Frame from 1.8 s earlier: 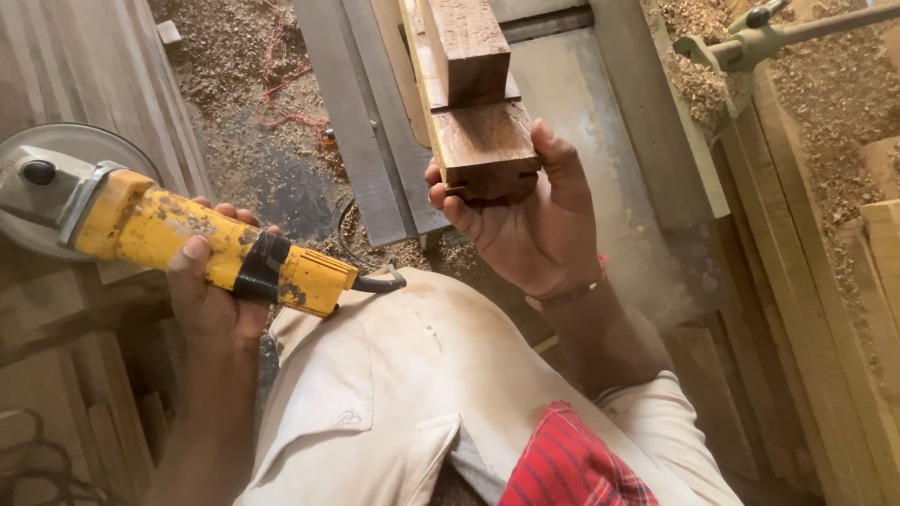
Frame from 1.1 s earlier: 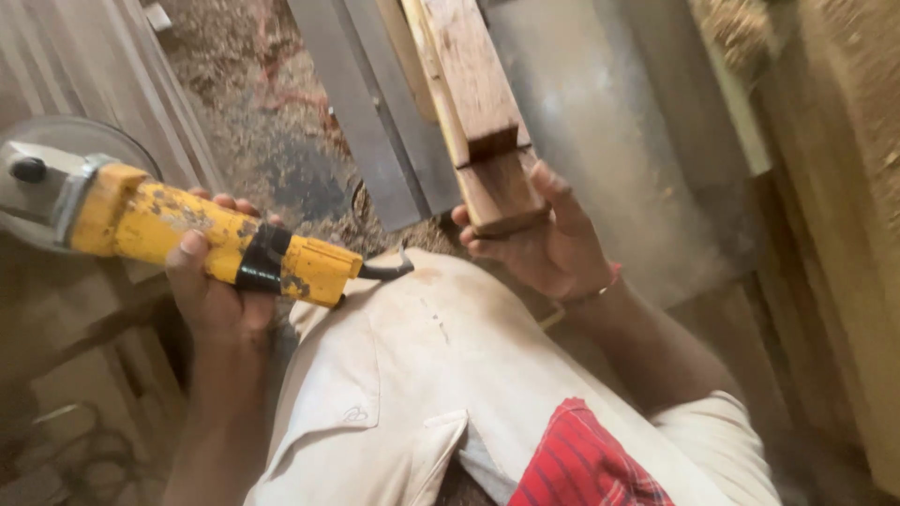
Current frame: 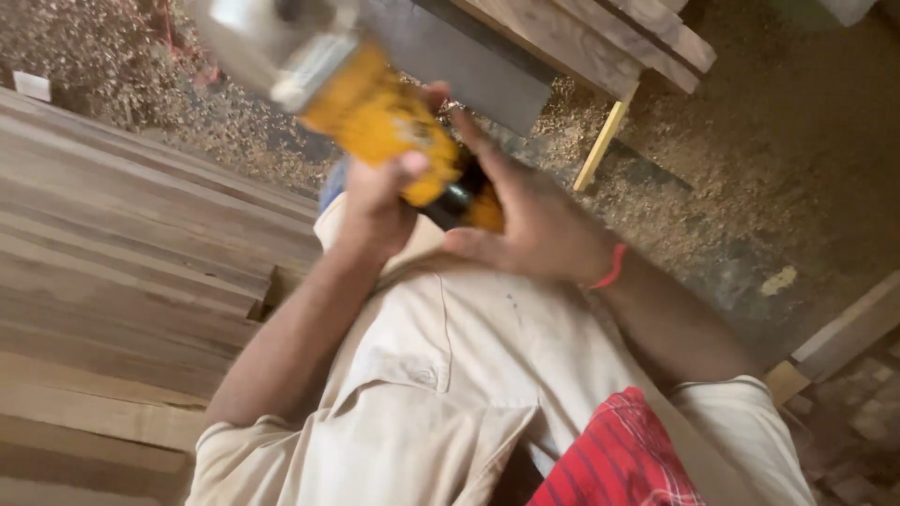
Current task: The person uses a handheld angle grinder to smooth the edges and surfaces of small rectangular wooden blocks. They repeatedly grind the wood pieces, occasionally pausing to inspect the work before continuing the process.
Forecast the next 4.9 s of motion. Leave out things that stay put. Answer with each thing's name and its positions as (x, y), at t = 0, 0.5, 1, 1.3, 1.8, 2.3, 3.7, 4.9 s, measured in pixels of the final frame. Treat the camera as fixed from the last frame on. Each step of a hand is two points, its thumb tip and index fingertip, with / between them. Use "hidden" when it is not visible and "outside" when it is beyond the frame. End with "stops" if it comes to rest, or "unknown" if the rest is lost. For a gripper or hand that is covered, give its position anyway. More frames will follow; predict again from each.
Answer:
yellow angle grinder: (368, 112) (494, 143) (656, 192) (707, 225) (726, 239) (631, 189) (644, 196) (366, 62)
left hand: (417, 164)/(417, 93) (527, 164)/(527, 135) (685, 209)/(681, 192) (729, 243)/(723, 222) (750, 263)/(728, 227) (666, 214)/(656, 187) (672, 214)/(660, 180) (404, 87)/(405, 62)
right hand: (461, 227)/(494, 93) (497, 236)/(545, 117) (630, 258)/(694, 174) (678, 276)/(739, 211) (693, 286)/(762, 231) (616, 256)/(665, 185) (626, 243)/(682, 169) (381, 164)/(424, 48)

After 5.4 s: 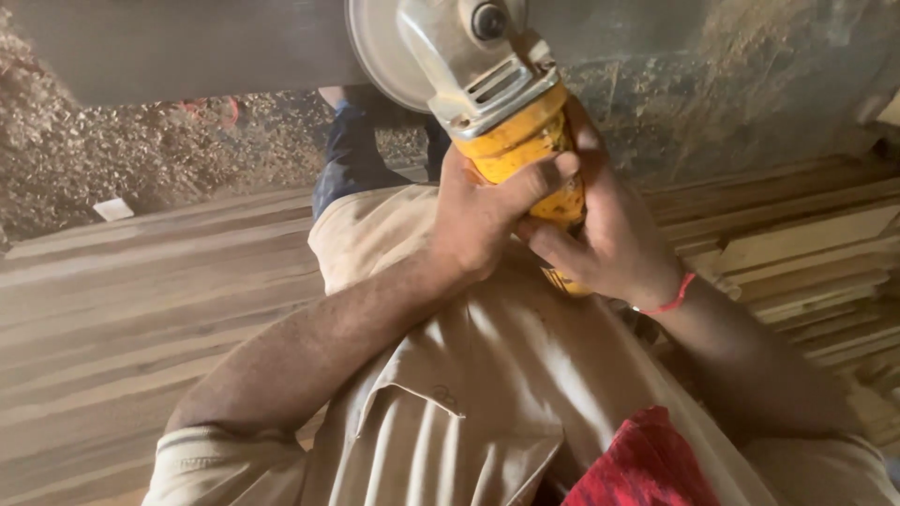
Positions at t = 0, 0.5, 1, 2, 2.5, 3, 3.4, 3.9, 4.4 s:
yellow angle grinder: (520, 150) (706, 128) (832, 117) (170, 162) (72, 186) (490, 158) (654, 150) (742, 140) (889, 119)
left hand: (565, 167)/(557, 125) (753, 156)/(743, 115) (876, 157)/(822, 91) (196, 183)/(203, 125) (119, 204)/(132, 149) (533, 181)/(524, 135) (700, 175)/(685, 132) (796, 168)/(769, 121) outside/(882, 89)
right hand: (525, 222)/(560, 96) (686, 204)/(758, 98) (777, 197)/(856, 126) (243, 239)/(195, 110) (189, 267)/(108, 127) (501, 233)/(530, 112) (637, 223)/(698, 111) (721, 217)/(789, 116) (830, 203)/(892, 133)

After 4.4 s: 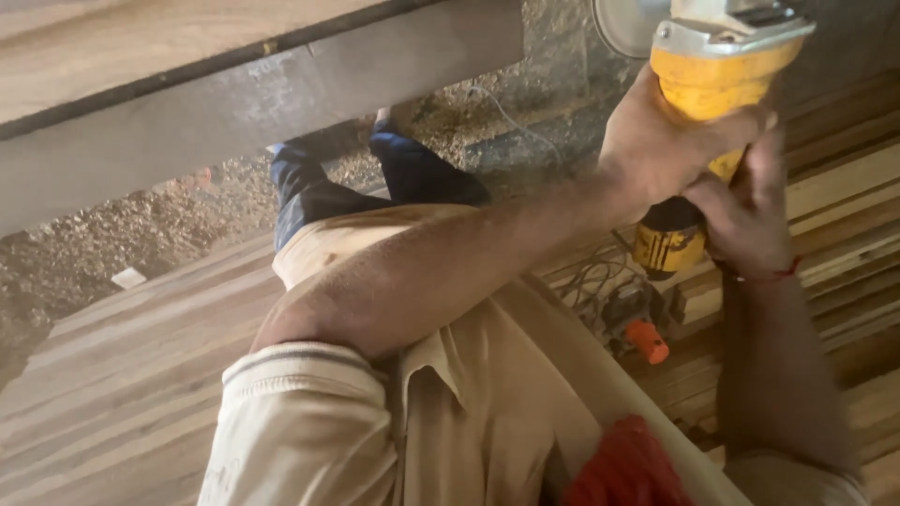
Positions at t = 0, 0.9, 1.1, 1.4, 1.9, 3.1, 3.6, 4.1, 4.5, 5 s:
yellow angle grinder: (714, 87) (147, 227) outside outside outside (465, 154) (570, 131) (678, 103) (494, 166) (240, 230)
left hand: (764, 123)/(709, 56) (172, 245)/(174, 192) outside outside outside (508, 183)/(480, 126) (611, 164)/(573, 97) (714, 150)/(658, 78) (537, 193)/(511, 136) (276, 252)/(259, 192)
right hand: (679, 180)/(725, 100) (202, 295)/(139, 185) (43, 329)/outside outside (56, 349)/outside (464, 245)/(507, 126) (543, 220)/(615, 117) (610, 194)/(714, 104) (481, 253)/(531, 133) (277, 309)/(259, 187)

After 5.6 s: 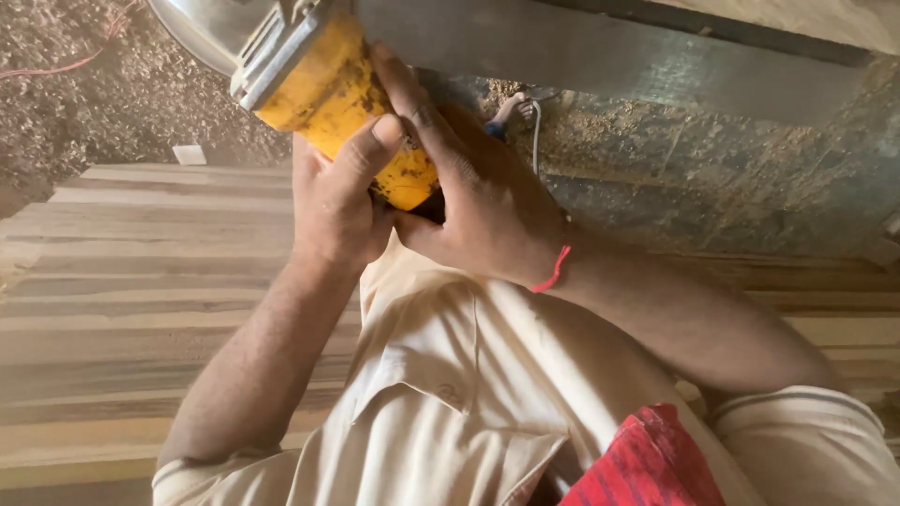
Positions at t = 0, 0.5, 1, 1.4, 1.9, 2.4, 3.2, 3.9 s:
yellow angle grinder: (326, 91) (690, 149) outside outside outside (641, 161) (148, 138) (487, 146)
left hand: (391, 135)/(386, 85) (732, 186)/(724, 140) outside outside outside (692, 187)/(678, 127) (200, 171)/(212, 99) (523, 172)/(520, 122)
right hand: (387, 214)/(398, 56) (646, 241)/(767, 114) (880, 251)/outside outside (850, 259)/outside (610, 243)/(714, 113) (236, 244)/(209, 94) (498, 237)/(548, 113)

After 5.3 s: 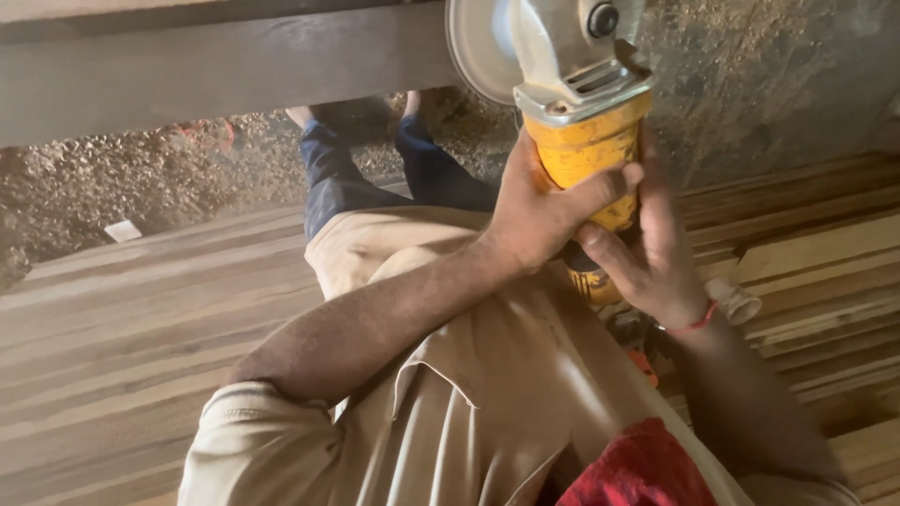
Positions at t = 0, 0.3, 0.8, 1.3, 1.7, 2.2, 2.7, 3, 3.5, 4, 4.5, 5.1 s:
yellow angle grinder: (586, 148) (670, 127) (679, 117) (335, 173) outside (385, 172) (742, 127) (356, 180) (25, 478) (1, 489) outside outside
long wooden beam with tenon end: (170, 10) (170, 10) (170, 10) (170, 10) (170, 10) (170, 10) (170, 10) (170, 10) (175, 24) outside hidden hidden
left hand: (628, 181)/(608, 130) (711, 171)/(672, 106) (711, 161)/(678, 99) (372, 197)/(365, 144) (45, 232)/(63, 174) (421, 206)/(424, 153) (764, 195)/(757, 120) (393, 247)/(397, 142) (43, 477)/(12, 426) (9, 490)/outside outside outside
right hand: (590, 235)/(638, 126) (663, 221)/(724, 125) (662, 211)/(711, 128) (367, 252)/(380, 135) (120, 287)/(47, 170) (420, 259)/(436, 145) (695, 237)/(762, 136) (488, 255)/(505, 98) (432, 97)/(443, 33) (282, 146)/(281, 127) unknown

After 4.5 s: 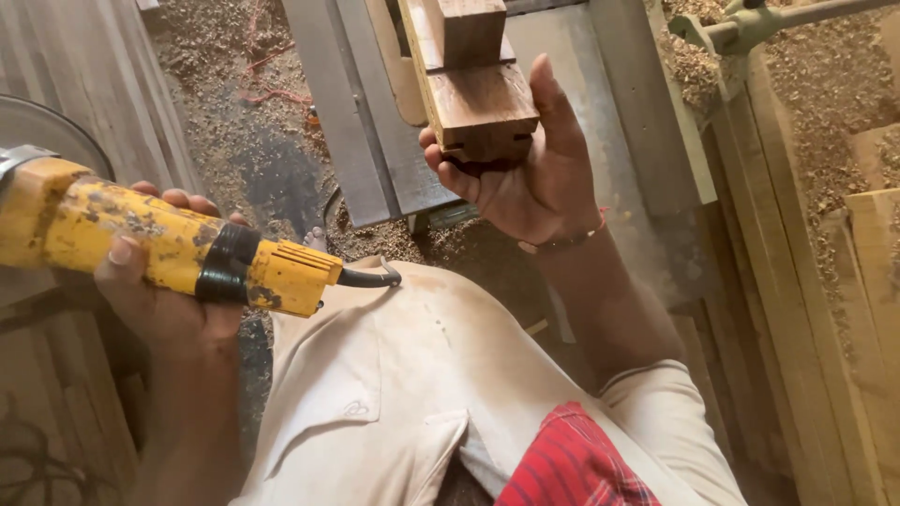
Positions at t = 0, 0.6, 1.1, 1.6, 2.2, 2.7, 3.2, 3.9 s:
yellow angle grinder: (101, 228) (158, 201) (162, 207) (148, 222) (117, 252) (305, 269) (407, 274) (513, 330)
long wooden beam with tenon end: (471, 56) (512, 62) (493, 63) (466, 81) (391, 171) (414, 206) (414, 206) hidden
left hand: (127, 246)/(148, 207) (179, 226)/(198, 192) (181, 229)/(198, 196) (165, 238)/(187, 211) (154, 266)/(171, 225) (315, 289)/(330, 256) (427, 294)/(422, 269) (526, 345)/(513, 312)
right hand: (556, 62)/(446, 103) (603, 56)/(487, 87) (583, 53)/(471, 90) (546, 70)/(442, 108) (465, 232)/(476, 199) (322, 329)/(361, 252) (398, 329)/(440, 268) (499, 367)/(537, 320)

